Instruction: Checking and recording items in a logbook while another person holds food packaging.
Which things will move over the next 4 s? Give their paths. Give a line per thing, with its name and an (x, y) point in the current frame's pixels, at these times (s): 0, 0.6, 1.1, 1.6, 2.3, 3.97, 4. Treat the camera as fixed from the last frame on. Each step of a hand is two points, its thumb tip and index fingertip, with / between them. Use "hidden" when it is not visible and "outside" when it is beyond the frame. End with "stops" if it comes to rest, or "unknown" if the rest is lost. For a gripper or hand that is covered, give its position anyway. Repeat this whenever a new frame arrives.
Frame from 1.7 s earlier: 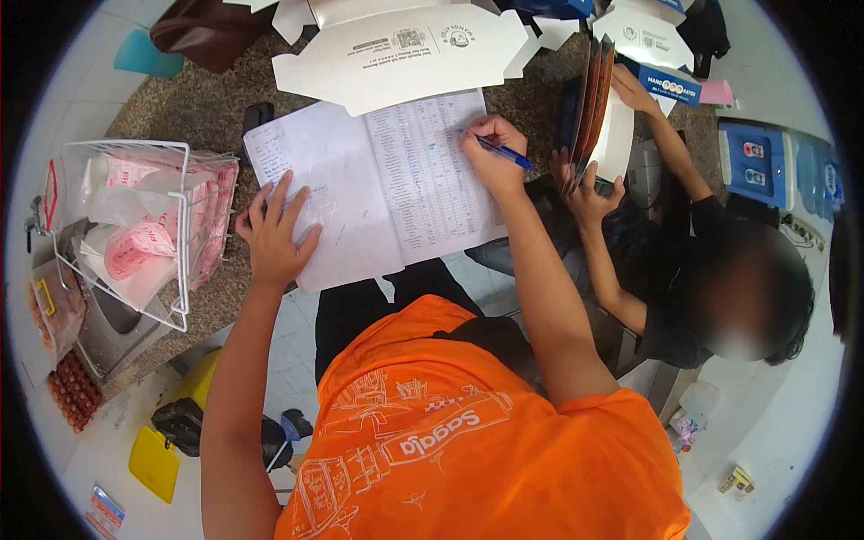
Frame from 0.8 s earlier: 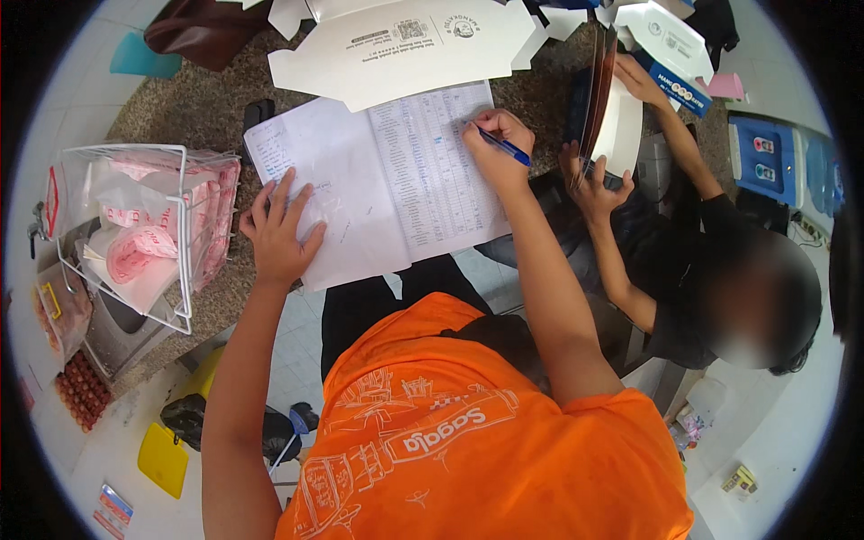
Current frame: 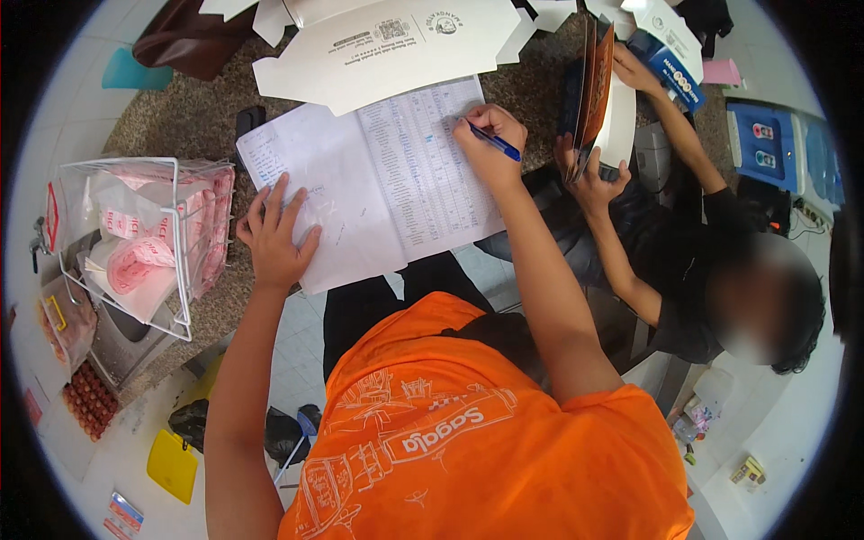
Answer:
blue ballpoint pen: (493, 139) (490, 140) (491, 138) (494, 116) stops
right hand: (459, 125)/(470, 126) (456, 125)/(468, 125) (459, 121)/(470, 124) (456, 105)/(462, 102) stops

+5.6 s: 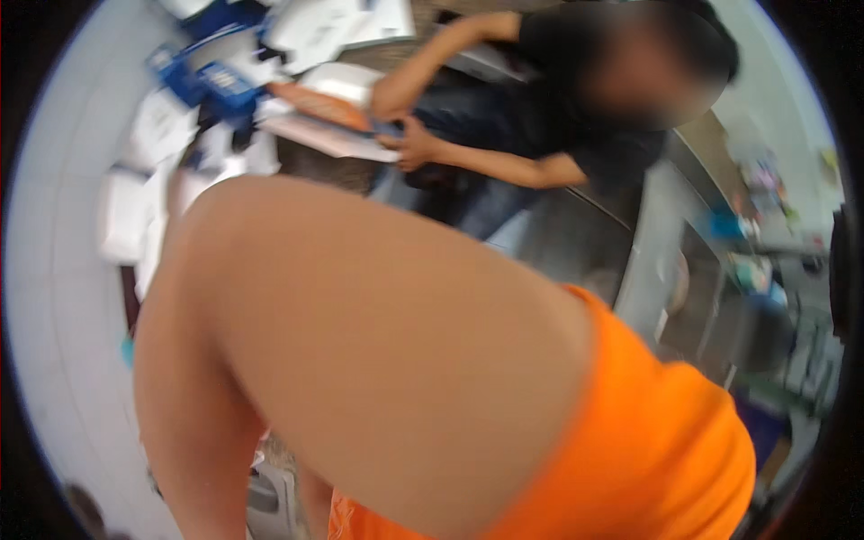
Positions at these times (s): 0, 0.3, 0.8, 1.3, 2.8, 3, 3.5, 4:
blue ballpoint pen: hidden hidden (324, 274) (294, 296) (356, 200) (363, 202) (345, 216) (340, 199)
left hand: (302, 325)/(285, 305) (292, 374)/(272, 372) (579, 473)/(621, 415) (536, 535)/(607, 451) (318, 345)/(285, 339) stops
right hand: outside/(226, 523) (263, 512)/(269, 487) (317, 304)/(327, 288) (296, 317)/(289, 311) (333, 217)/(332, 218) (335, 207)/(335, 205) (331, 223)/(321, 210) (324, 213)/(322, 204)

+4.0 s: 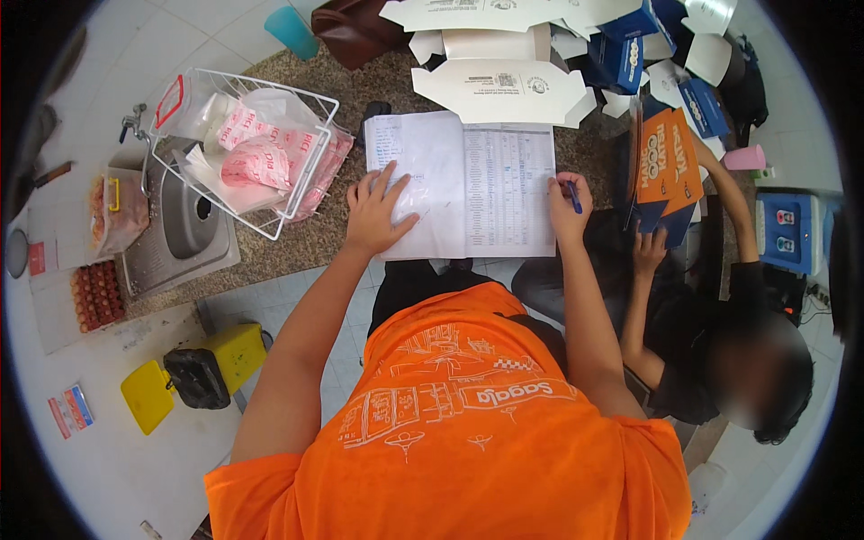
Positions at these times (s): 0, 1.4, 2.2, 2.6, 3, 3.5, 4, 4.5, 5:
blue ballpoint pen: (570, 194) (500, 223) (508, 218) (508, 216) (450, 244) (396, 211) (394, 201) (385, 200) (374, 231)
left hand: (413, 219)/(406, 178) (403, 236)/(401, 194) (403, 233)/(401, 193) (400, 233)/(398, 194) (402, 232)/(399, 193) (394, 230)/(391, 194) (397, 229)/(393, 192) (396, 225)/(390, 186) (394, 224)/(387, 187)
right hand: (551, 182)/(559, 178) (488, 207)/(490, 194) (494, 201)/(497, 186) (491, 201)/(496, 187) (438, 228)/(433, 212) (390, 206)/(392, 188) (390, 213)/(386, 185) (381, 209)/(381, 189) (336, 239)/(325, 218)

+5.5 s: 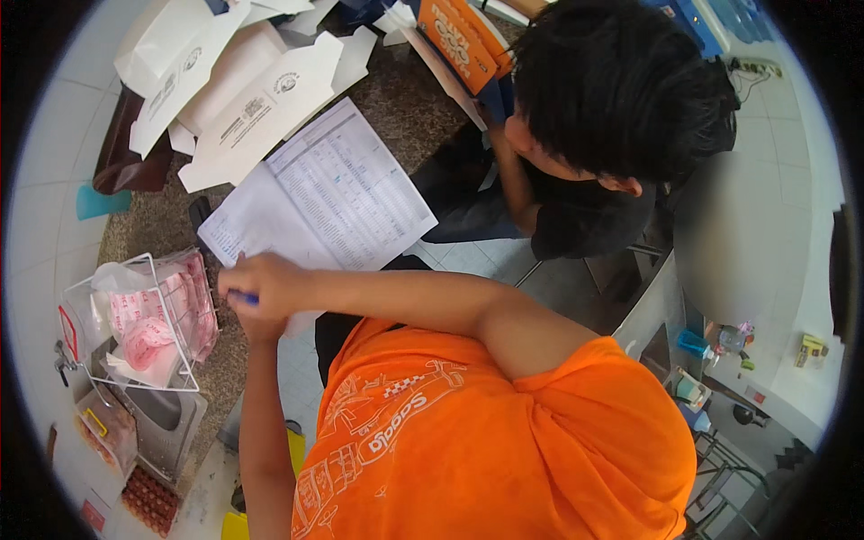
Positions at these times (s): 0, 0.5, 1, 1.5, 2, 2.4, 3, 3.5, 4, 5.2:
blue ballpoint pen: (242, 296) (264, 235) (271, 257) (271, 260) (265, 265) (263, 264) (264, 262) (341, 203) outside (393, 129)
right hand: (238, 304)/(230, 295) (255, 256)/(264, 251) (261, 265)/(255, 252) (268, 268)/(260, 253) (269, 274)/(257, 256) (261, 273)/(255, 257) (261, 272)/(253, 257) (318, 216)/(314, 201) (416, 468)/(379, 461) (359, 133)/(369, 133)

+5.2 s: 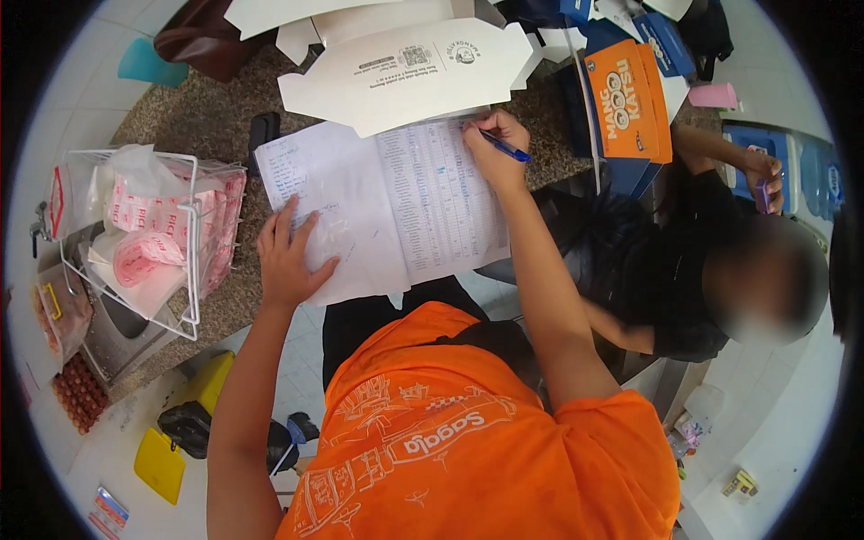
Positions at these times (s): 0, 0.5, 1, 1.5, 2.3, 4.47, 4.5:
blue ballpoint pen: (501, 143) (495, 148) (496, 147) (495, 144) (453, 203) (475, 304) (481, 318)
left hand: (330, 261)/(314, 217) (332, 260)/(315, 218) (330, 262)/(313, 217) (331, 260)/(314, 217) (326, 257)/(309, 215) (326, 239)/(310, 200) (327, 238)/(310, 199)
right hand: (466, 129)/(475, 134) (465, 133)/(475, 134) (462, 129)/(476, 136) (465, 127)/(479, 137) (437, 185)/(443, 174) (464, 296)/(461, 286) (469, 312)/(468, 306)

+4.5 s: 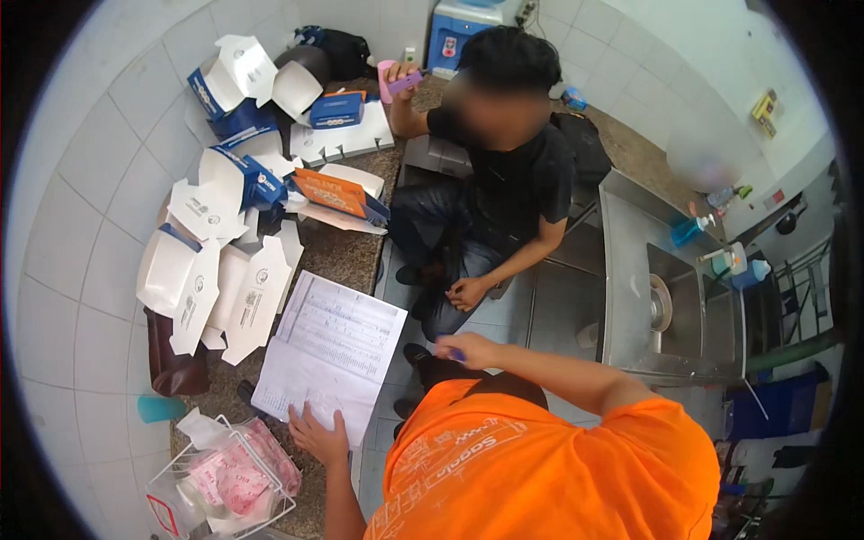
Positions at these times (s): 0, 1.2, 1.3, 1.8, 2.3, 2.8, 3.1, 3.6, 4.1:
blue ballpoint pen: (455, 354) (494, 241) (476, 271) (383, 326) (368, 355) (316, 332) (341, 332) (434, 135) hidden
left hand: (336, 415)/(305, 405) (320, 432)/(290, 418) (321, 432)/(291, 418) (334, 421)/(301, 410) (336, 420)/(305, 409) unknown
right hand: (445, 360)/(439, 358) (478, 241)/(475, 231) (462, 270)/(458, 266) (366, 328)/(365, 341) (356, 373)/(349, 367) (313, 353)/(328, 351) (330, 349)/(343, 357) (424, 133)/(424, 150) (697, 459)/(698, 510)

